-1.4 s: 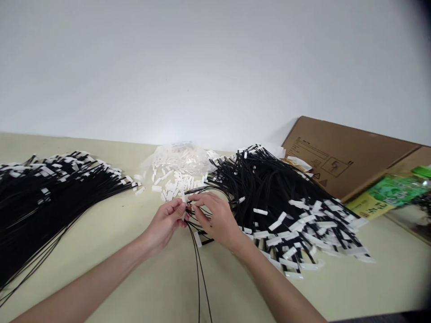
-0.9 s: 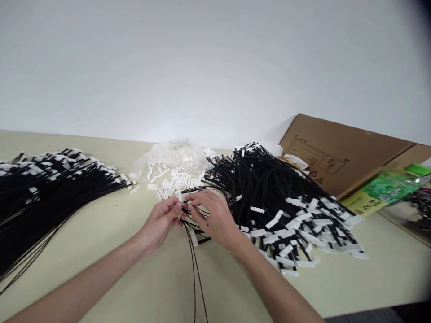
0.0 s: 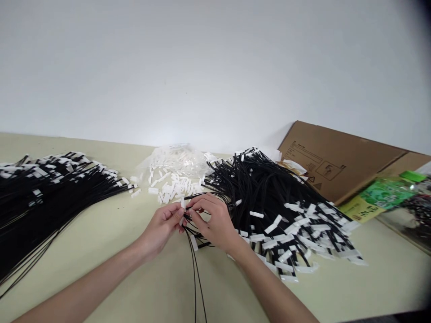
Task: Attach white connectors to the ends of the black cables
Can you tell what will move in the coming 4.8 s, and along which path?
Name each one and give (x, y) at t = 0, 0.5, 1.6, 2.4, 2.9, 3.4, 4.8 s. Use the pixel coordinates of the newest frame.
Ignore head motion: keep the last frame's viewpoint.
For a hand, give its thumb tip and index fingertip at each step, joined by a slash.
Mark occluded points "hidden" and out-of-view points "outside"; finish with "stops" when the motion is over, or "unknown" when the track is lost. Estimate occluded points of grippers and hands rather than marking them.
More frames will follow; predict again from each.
black cable bundle with white connectors: (192, 223) (186, 213) (189, 195) (184, 205) (186, 208) (187, 212) (188, 214)
left hand: (189, 208)/(187, 218) (180, 198)/(180, 204) (171, 193)/(175, 197) (176, 196)/(178, 203) (179, 198)/(181, 206) (180, 200)/(181, 209) (183, 202)/(181, 212)
right hand: (193, 211)/(192, 217) (193, 207)/(186, 194) (250, 167)/(241, 168) (189, 198)/(186, 198) (193, 200)/(189, 203) (188, 204)/(187, 208) (190, 204)/(189, 209)

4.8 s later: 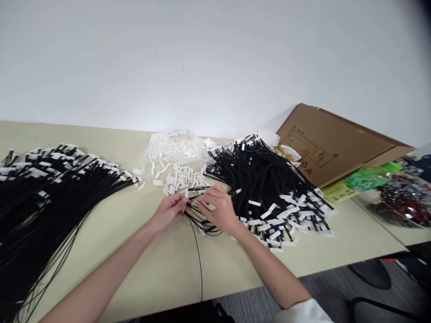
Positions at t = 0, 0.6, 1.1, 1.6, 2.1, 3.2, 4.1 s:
black cable bundle with white connectors: (196, 209) (192, 205) (196, 194) (198, 202) (197, 195) (196, 204) (197, 203)
left hand: (191, 198)/(189, 206) (188, 196)/(188, 200) (179, 191)/(183, 194) (183, 195)/(185, 200) (182, 192)/(184, 198) (186, 196)/(188, 204) (187, 196)/(189, 202)
right hand: (197, 200)/(196, 204) (200, 200)/(192, 196) (216, 189)/(218, 169) (214, 194)/(204, 187) (203, 201)/(199, 202) (202, 200)/(196, 199) (204, 201)/(196, 202)

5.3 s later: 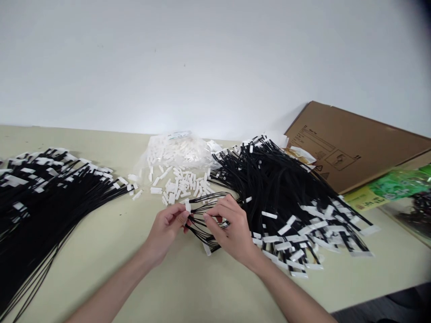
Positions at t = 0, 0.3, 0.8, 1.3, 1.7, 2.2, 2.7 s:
black cable bundle with white connectors: (201, 219) (202, 220) (200, 224) (200, 230) (198, 231) (200, 201) (211, 220)
left hand: (190, 211)/(190, 220) (192, 213)/(192, 222) (192, 215)/(194, 223) (194, 218)/(194, 226) (196, 219)/(197, 230) (174, 201)/(176, 200) (194, 240)/(200, 239)
right hand: (208, 214)/(207, 223) (208, 213)/(208, 224) (205, 219)/(203, 226) (205, 220)/(204, 229) (202, 222)/(201, 232) (240, 199)/(231, 193) (191, 241)/(195, 244)

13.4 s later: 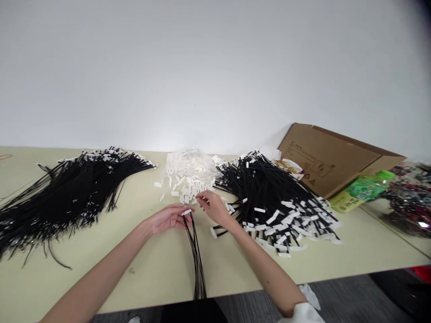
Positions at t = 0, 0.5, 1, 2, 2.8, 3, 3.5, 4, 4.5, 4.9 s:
small white plastic connector: (197, 198) (193, 209) (191, 205) (187, 210) (188, 207) (189, 207) (186, 203) (185, 198) stops
left hand: (188, 208)/(195, 211) (191, 209)/(193, 215) (190, 208)/(191, 213) (189, 209)/(188, 215) (189, 208)/(190, 212) (190, 208)/(189, 213) (187, 204)/(188, 207) stops
right hand: (200, 201)/(196, 200) (194, 204)/(194, 208) (196, 208)/(194, 204) (193, 219)/(188, 218) (193, 216)/(189, 214) (193, 216)/(191, 216) (211, 193)/(207, 197) (239, 181)/(237, 178) (201, 205)/(200, 208) (200, 206)/(200, 209)

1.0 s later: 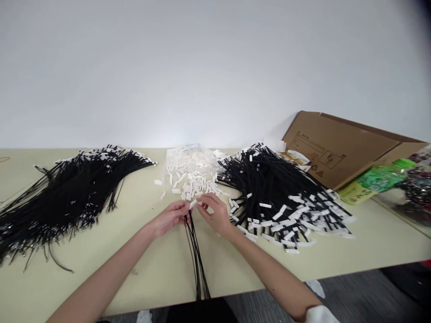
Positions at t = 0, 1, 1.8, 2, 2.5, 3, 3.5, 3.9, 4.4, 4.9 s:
small white plastic connector: (193, 204) (188, 209) (190, 205) (190, 206) (187, 201) (186, 197) (187, 197) (187, 197) (188, 198) (193, 204)
left hand: (191, 206)/(192, 211) (190, 208)/(189, 214) (190, 206)/(191, 211) (191, 207)/(190, 212) (188, 202)/(190, 205) (186, 200)/(187, 203) (187, 201)/(187, 203) (188, 203)/(188, 204) (188, 202)/(188, 206) (192, 205)/(190, 212)
right hand: (197, 207)/(195, 202) (195, 218)/(189, 217) (195, 215)/(191, 213) (195, 215)/(192, 215) (213, 191)/(209, 194) (243, 176)/(240, 173) (203, 203)/(202, 206) (202, 204)/(202, 207) (200, 206)/(202, 209) (201, 208)/(199, 211)

